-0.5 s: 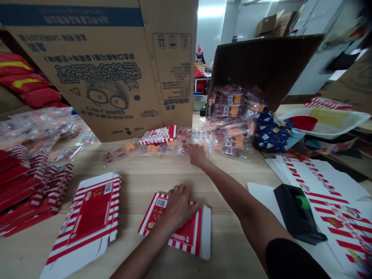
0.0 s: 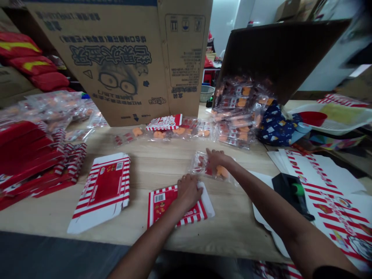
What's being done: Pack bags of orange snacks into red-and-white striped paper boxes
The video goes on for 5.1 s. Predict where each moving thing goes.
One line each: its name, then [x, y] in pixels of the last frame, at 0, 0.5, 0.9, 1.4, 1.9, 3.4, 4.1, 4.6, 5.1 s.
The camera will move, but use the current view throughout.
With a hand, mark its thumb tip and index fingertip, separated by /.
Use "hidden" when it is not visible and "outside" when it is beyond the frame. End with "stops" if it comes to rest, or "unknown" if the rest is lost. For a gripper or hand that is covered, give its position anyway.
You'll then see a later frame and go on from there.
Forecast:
red-and-white striped paper box: [177, 205] [177, 225] [182, 269] [184, 268] [187, 278] outside outside outside outside
clear bag of orange snacks: [213, 167] [239, 118] [189, 172] [189, 179] [184, 197] [177, 224] [183, 246] [181, 234] [186, 248]
left hand: [201, 188]/[198, 182] [161, 178]/[161, 188] [160, 202]/[165, 206] [159, 209]/[158, 200] [171, 214]/[166, 213] [172, 237]/[167, 209] [169, 246]/[165, 196] [169, 257]/[162, 194] [168, 254]/[167, 200]
right hand: [203, 153]/[205, 150] [233, 133]/[236, 131] [197, 171]/[199, 163] [199, 185]/[195, 169] [199, 205]/[190, 194] [196, 200]/[185, 185] [203, 219]/[184, 202] [197, 214]/[186, 205] [199, 224]/[181, 219]

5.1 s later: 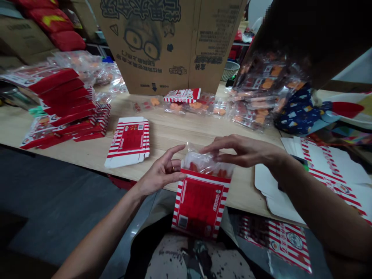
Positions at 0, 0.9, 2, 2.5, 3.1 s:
red-and-white striped paper box: [201, 203] [199, 150] [200, 149] [199, 150] [196, 150]
clear bag of orange snacks: [206, 164] [201, 143] [200, 143] hidden hidden
left hand: [186, 176]/[185, 148] [182, 147]/[190, 140] [183, 140]/[183, 129] [192, 145]/[194, 136] [194, 147]/[191, 137]
right hand: [213, 162]/[197, 158] [224, 152]/[213, 147] [222, 144]/[220, 128] [220, 151]/[206, 141] [215, 160]/[200, 146]

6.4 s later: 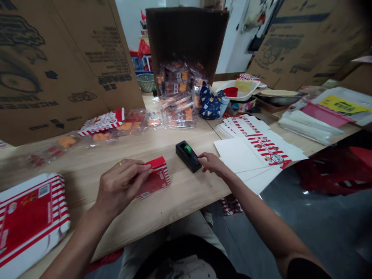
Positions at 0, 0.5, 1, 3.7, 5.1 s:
red-and-white striped paper box: [151, 177] [154, 177] [153, 177] outside outside
red-and-white striped paper box: [26, 221] [26, 221] [26, 221] [17, 239] [124, 188]
left hand: [149, 173]/[152, 171] [148, 175]/[150, 174] [148, 175]/[152, 172] [14, 244]/outside [108, 198]/[117, 202]
right hand: [200, 160]/[198, 159] [193, 159]/[195, 160] [196, 164]/[201, 167] [151, 204]/[151, 194] [141, 155]/[138, 150]

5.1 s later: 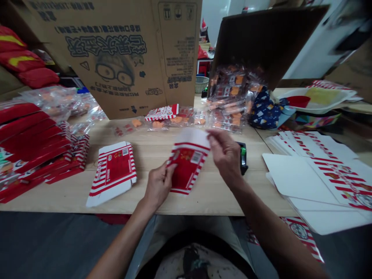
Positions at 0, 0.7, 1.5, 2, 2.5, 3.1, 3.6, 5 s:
red-and-white striped paper box: [188, 163] [197, 163] [178, 160] [185, 160] [187, 187] [193, 199] [196, 204] [208, 159]
left hand: [174, 167]/[177, 172] [187, 178]/[186, 180] [171, 169]/[173, 176] [176, 170]/[179, 176] [171, 165]/[167, 157] [180, 168]/[181, 162] [187, 170]/[186, 169] [202, 157]/[205, 154]
right hand: [209, 140]/[204, 136] [218, 134]/[209, 147] [215, 140]/[203, 154] [210, 145]/[204, 161] [197, 164]/[199, 152] [206, 169]/[199, 161] [206, 172]/[201, 172] [250, 163]/[252, 158]

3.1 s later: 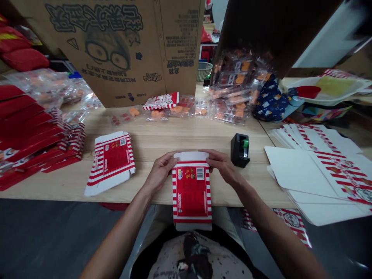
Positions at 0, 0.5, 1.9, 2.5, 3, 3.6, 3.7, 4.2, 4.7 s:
red-and-white striped paper box: [192, 190] [195, 195] [210, 150] [213, 152] [217, 153] [214, 153] [212, 152] [176, 157] [172, 160]
left hand: [180, 159]/[181, 153] [186, 161]/[186, 160] [203, 148]/[207, 144] [205, 150]/[208, 147] [209, 156]/[211, 154] [208, 158]/[215, 152] [206, 156]/[214, 149] [154, 150]/[152, 149] [198, 150]/[195, 145]
right hand: [206, 160]/[200, 152] [206, 163]/[201, 163] [252, 155]/[254, 150] [252, 159]/[257, 163] [232, 158]/[228, 160] [214, 152]/[222, 129] [213, 153]/[223, 129] [206, 136]/[203, 121] [227, 105]/[229, 103]

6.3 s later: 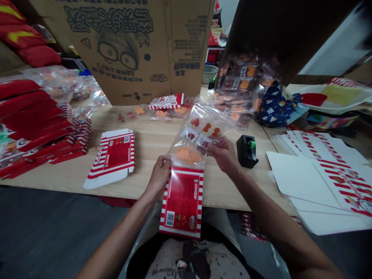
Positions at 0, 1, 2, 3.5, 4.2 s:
red-and-white striped paper box: [183, 199] [186, 204] [185, 205] [188, 163] [178, 165]
clear bag of orange snacks: [201, 136] [196, 140] hidden [191, 129] [178, 151]
left hand: [170, 160]/[169, 159] [176, 167]/[172, 169] [180, 167]/[176, 153] [187, 161]/[183, 150] [168, 162]/[166, 149]
right hand: [206, 143]/[210, 137] [208, 153]/[209, 152] unknown

